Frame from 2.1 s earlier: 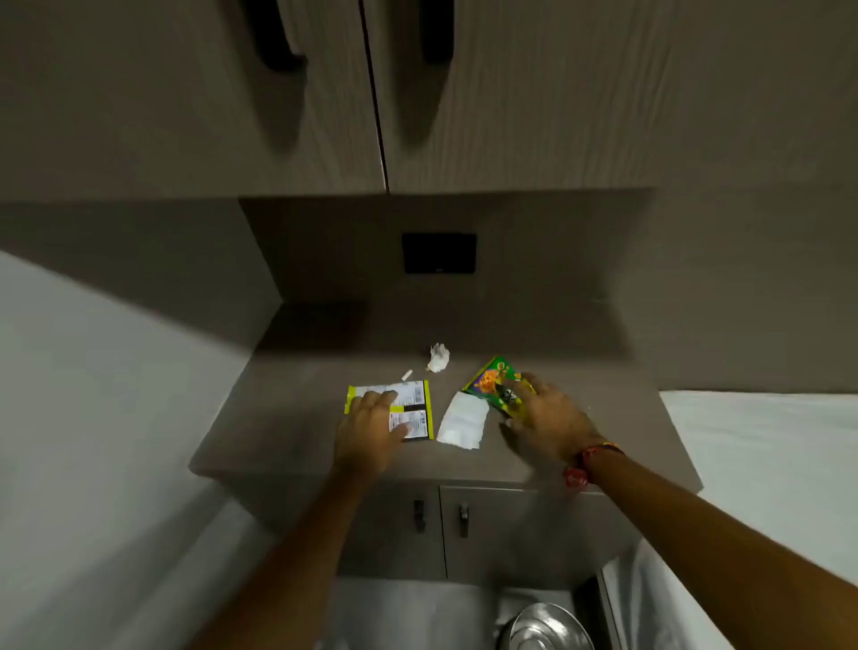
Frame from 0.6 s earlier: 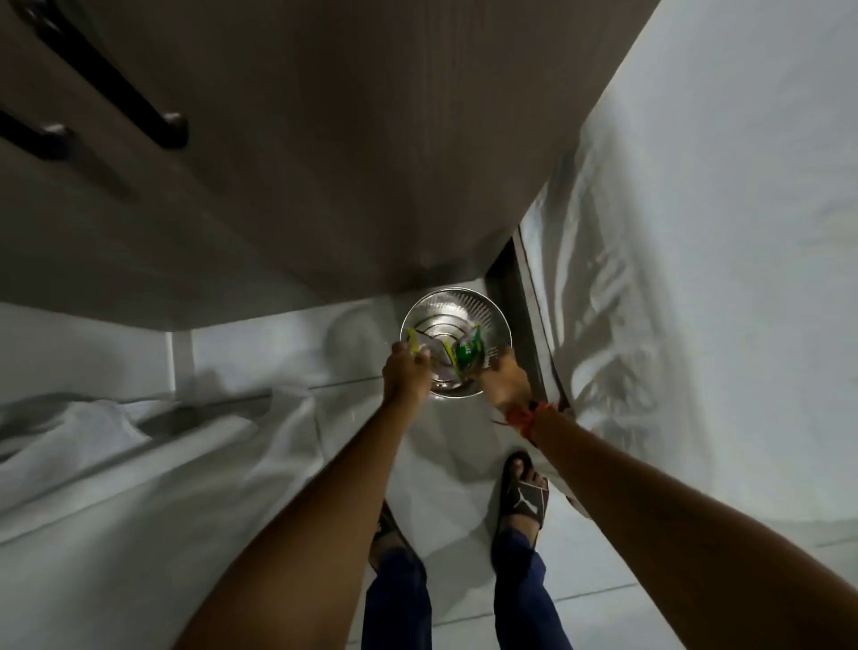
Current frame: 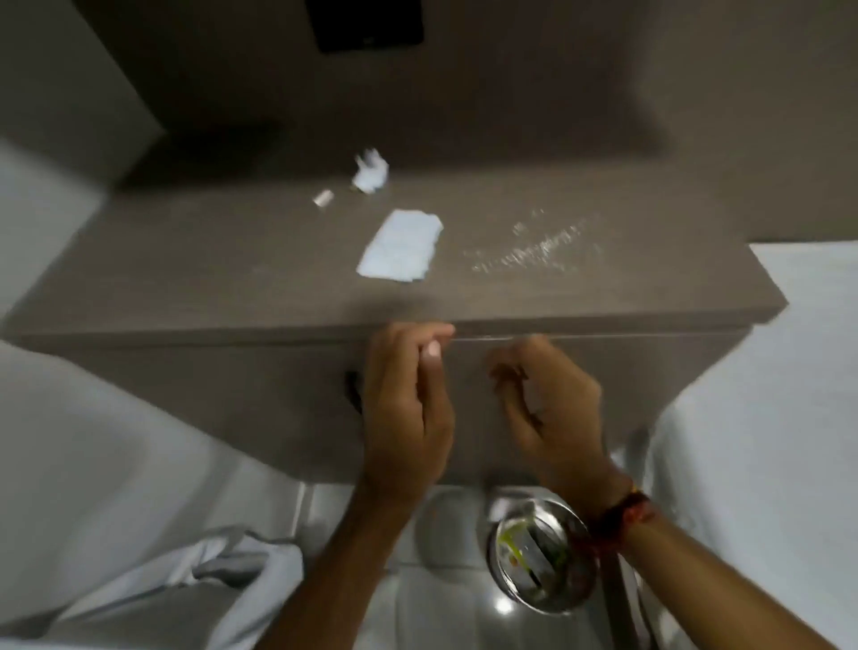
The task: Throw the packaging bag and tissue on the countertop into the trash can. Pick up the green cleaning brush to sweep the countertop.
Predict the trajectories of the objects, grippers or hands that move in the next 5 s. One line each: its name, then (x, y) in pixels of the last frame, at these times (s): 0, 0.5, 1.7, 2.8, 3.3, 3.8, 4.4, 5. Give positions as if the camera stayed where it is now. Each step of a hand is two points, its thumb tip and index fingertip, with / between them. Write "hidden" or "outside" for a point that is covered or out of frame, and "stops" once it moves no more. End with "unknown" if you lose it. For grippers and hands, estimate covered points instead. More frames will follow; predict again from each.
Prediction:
crumpled white tissue: (370, 172) (377, 172) (528, 531) hidden hidden hidden hidden hidden
flat white tissue: (401, 245) (381, 236) (559, 548) hidden hidden hidden hidden hidden
small white scrap: (323, 198) hidden hidden (324, 199) (331, 199) (483, 410) hidden hidden
small brownish scrap: hidden hidden hidden (345, 171) (343, 182) (512, 447) hidden hidden
left hand: (426, 343)/(446, 335) (362, 164)/(373, 141) (530, 545)/(528, 536) (332, 197)/(311, 189) (308, 196)/(301, 191) (474, 423)/(480, 428) (517, 568)/(519, 572) (265, 544)/(262, 513)
right hand: (511, 367)/(494, 369) (386, 227)/(379, 220) (575, 552)/(572, 546) (361, 190)/(340, 148) (359, 183)/(363, 185) (515, 453)/(515, 454) (561, 581)/(559, 567) (354, 582)/(321, 537)

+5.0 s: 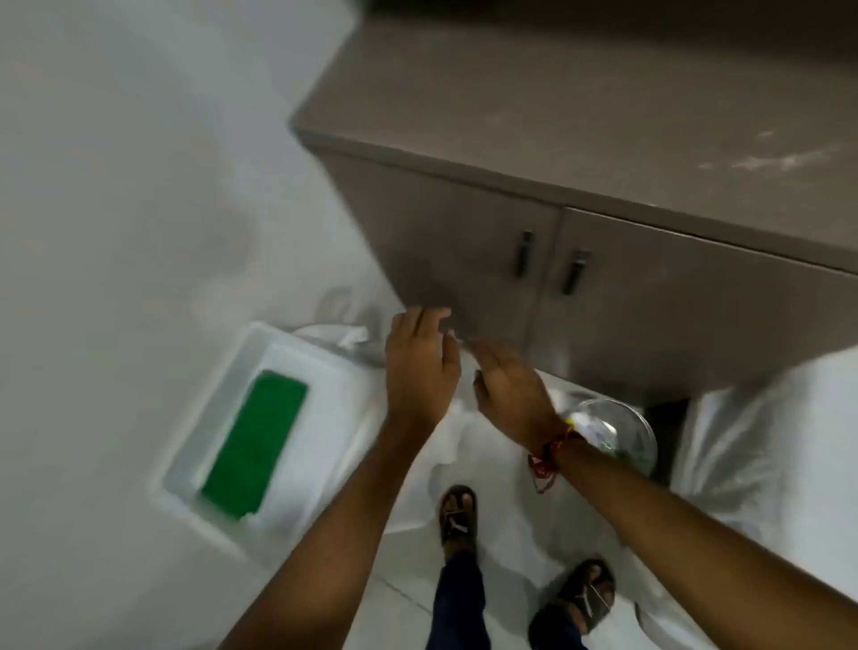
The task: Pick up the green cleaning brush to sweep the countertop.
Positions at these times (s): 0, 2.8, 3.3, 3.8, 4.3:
green cleaning cloth: (255, 444) hidden hidden hidden (833, 211)
metal trash can: (611, 438) hidden hidden hidden (703, 390)

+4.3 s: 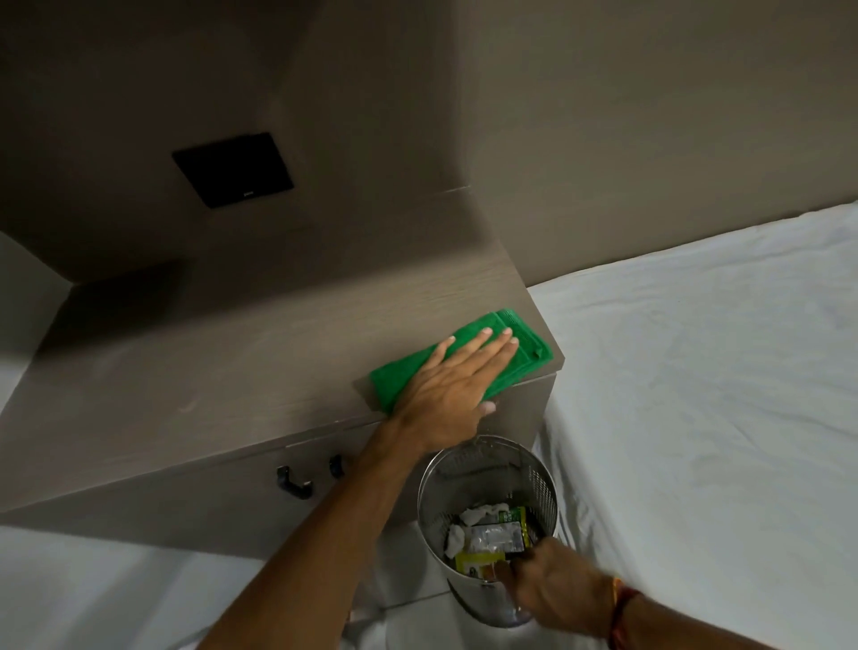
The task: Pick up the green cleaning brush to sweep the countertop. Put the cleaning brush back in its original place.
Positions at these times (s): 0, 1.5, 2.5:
green cleaning cloth: (461, 359) (392, 620) outside
metal trash can: (488, 516) (470, 557) outside
left hand: (490, 405)/(511, 338) (375, 649)/(382, 602) outside
right hand: (516, 585)/(502, 569) (482, 606)/(476, 593) outside

